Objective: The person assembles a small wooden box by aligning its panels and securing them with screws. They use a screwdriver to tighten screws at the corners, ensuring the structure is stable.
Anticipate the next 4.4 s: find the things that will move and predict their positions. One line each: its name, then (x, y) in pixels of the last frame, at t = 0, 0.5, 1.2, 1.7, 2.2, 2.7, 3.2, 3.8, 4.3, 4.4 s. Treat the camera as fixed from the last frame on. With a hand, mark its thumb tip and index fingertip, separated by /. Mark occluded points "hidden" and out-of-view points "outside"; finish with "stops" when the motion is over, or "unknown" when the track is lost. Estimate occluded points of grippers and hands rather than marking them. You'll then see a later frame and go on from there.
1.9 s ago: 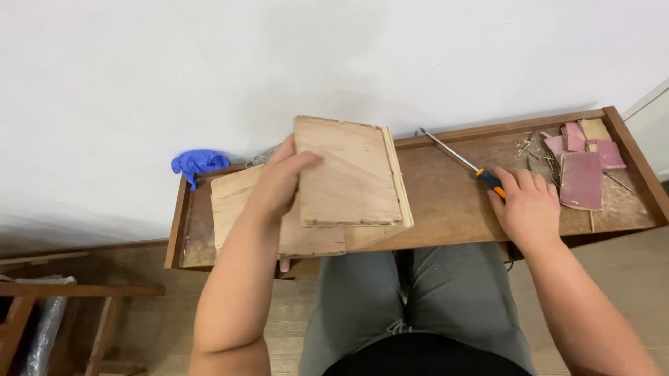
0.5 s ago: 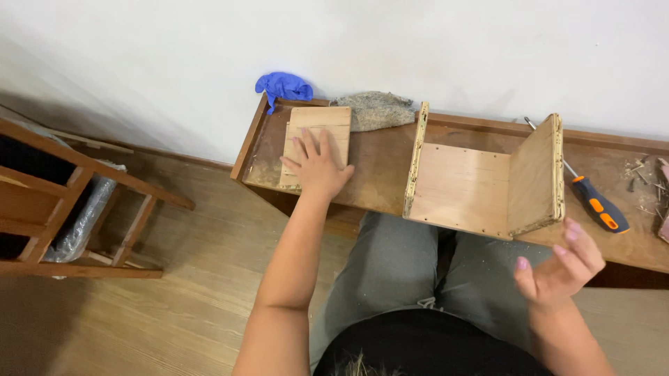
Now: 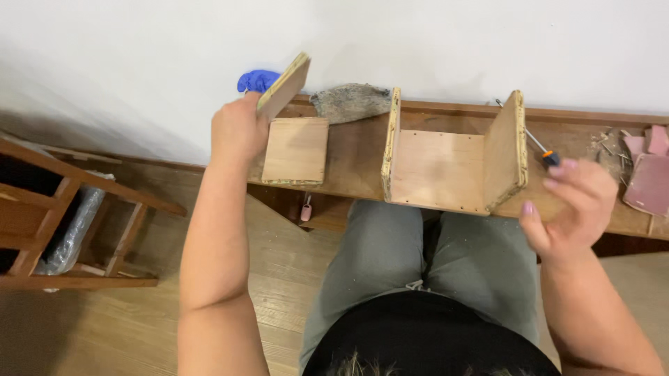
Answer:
U-shaped plywood box frame: (452, 165) (452, 165) (452, 165) (452, 165) (452, 165) (452, 165) (452, 165) (462, 141) stops
plywood panel with screw holes: (282, 89) (458, 171) (449, 185) (449, 184) (448, 185) (447, 184) (452, 185) (449, 175) (440, 172) (441, 169)
left hand: (256, 116)/(258, 112) (428, 166)/(435, 151) (427, 177)/(417, 172) (435, 179)/(418, 171) (435, 181)/(418, 172) (434, 180)/(417, 170) (435, 169)/(430, 160) (435, 165)/(429, 155) (433, 153)/(424, 141) (431, 153)/(422, 139)
right hand: (530, 198)/(548, 185) (488, 170)/(490, 151) (475, 188)/(480, 174) (477, 185)/(485, 176) (475, 187)/(483, 173) (473, 189)/(481, 176) (471, 184)/(477, 170) (466, 179)/(470, 163) (477, 167)/(481, 170) (479, 164)/(482, 171)

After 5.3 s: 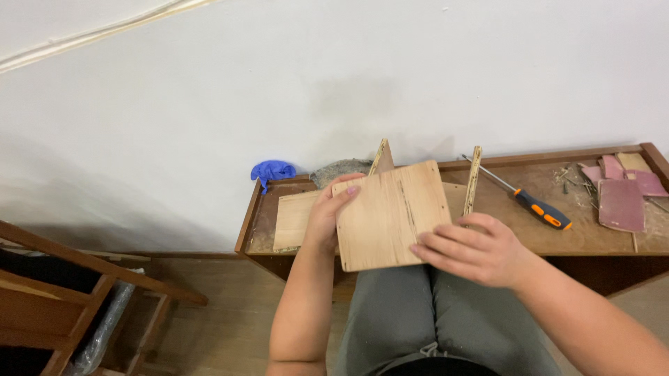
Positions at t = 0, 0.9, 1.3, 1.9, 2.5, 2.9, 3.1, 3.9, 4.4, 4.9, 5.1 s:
U-shaped plywood box frame: (452, 198) (423, 197) (425, 194) (419, 194) (416, 194) (417, 192) (417, 192) (417, 193) (419, 192) stops
plywood panel with screw holes: (392, 216) (421, 226) (420, 224) (413, 219) (418, 222) (412, 219) (411, 217) (414, 224) stops
left hand: (353, 189)/(358, 174) (398, 222)/(394, 205) (404, 215)/(399, 197) (392, 214)/(388, 201) (406, 219)/(394, 205) (402, 212)/(398, 204) (402, 213)/(396, 202) (405, 215)/(393, 206) (405, 218)/(391, 202) stops
right hand: (426, 262)/(416, 250) (434, 223)/(437, 208) (434, 221)/(437, 208) (438, 217)/(439, 206) (436, 231)/(435, 207) (428, 223)/(433, 206) (421, 221)/(430, 208) (426, 229)/(440, 214) (444, 242)/(449, 209) (449, 247)/(443, 195) (506, 214)/(516, 178)

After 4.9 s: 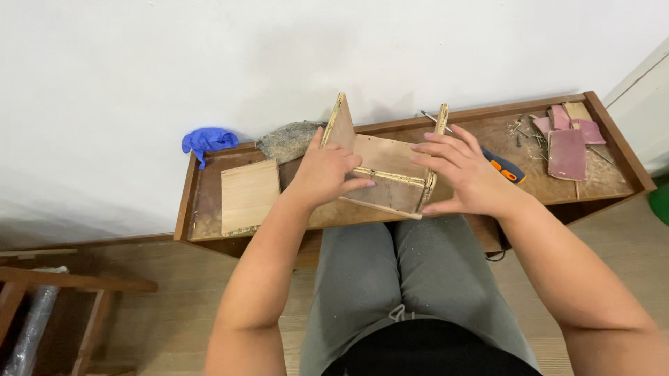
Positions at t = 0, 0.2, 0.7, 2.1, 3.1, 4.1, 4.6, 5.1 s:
metal screw: hidden hidden hidden (447, 192) (437, 186) (516, 127) hidden hidden
right hand: (417, 215)/(411, 159) (473, 174)/(483, 135) (542, 137)/(540, 133) (445, 189)/(447, 193) (442, 195)/(441, 187) (518, 128)/(525, 125) (522, 130)/(517, 130) (453, 201)/(450, 198)

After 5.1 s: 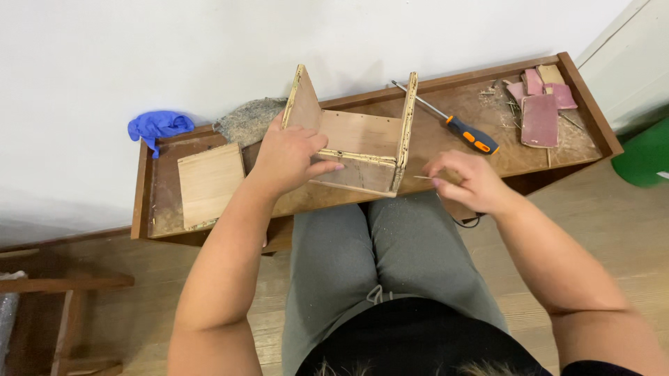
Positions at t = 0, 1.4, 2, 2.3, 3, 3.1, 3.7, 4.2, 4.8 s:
metal screw: (422, 178) (411, 176) (410, 175) (410, 176) (410, 175) (409, 175) (409, 176) (410, 187) (405, 184)
right hand: (429, 179)/(426, 175) (423, 179)/(419, 177) (421, 181)/(420, 176) (417, 181)/(418, 186) (419, 177)/(419, 186) (419, 176)/(418, 188) (417, 184)/(422, 183) (413, 190)/(416, 188) (410, 189)/(413, 186)

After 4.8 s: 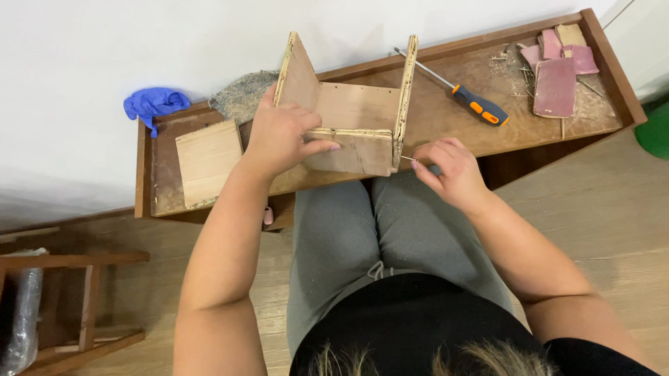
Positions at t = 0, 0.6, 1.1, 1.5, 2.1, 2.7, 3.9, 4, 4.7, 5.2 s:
metal screw: (407, 158) (409, 160) (413, 157) (416, 152) (416, 154) (417, 155) (425, 146) (423, 146) (413, 151) (403, 155)
right hand: (412, 163)/(415, 160) (412, 166)/(416, 162) (417, 163)/(419, 162) (417, 160)/(420, 158) (418, 160)/(421, 158) (419, 160)/(422, 160) (423, 154)/(424, 152) (421, 154)/(423, 154) (407, 155)/(410, 152) (398, 162)/(403, 154)

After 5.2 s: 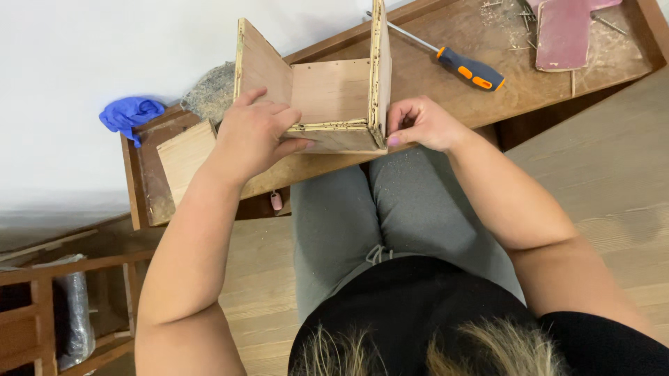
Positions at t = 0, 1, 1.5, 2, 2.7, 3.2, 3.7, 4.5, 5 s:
screwdriver with black and orange handle: (440, 52) (500, 141) (505, 152) (505, 154) (500, 146) (498, 141) (499, 134) (493, 143) (499, 138)
right hand: (384, 146)/(389, 135) (515, 149)/(524, 131) (520, 155)/(528, 139) (542, 142)/(532, 151) (542, 168)/(543, 140) (557, 145)/(547, 126) (569, 148)/(559, 110) (564, 131)/(534, 139) (565, 129)/(544, 121)

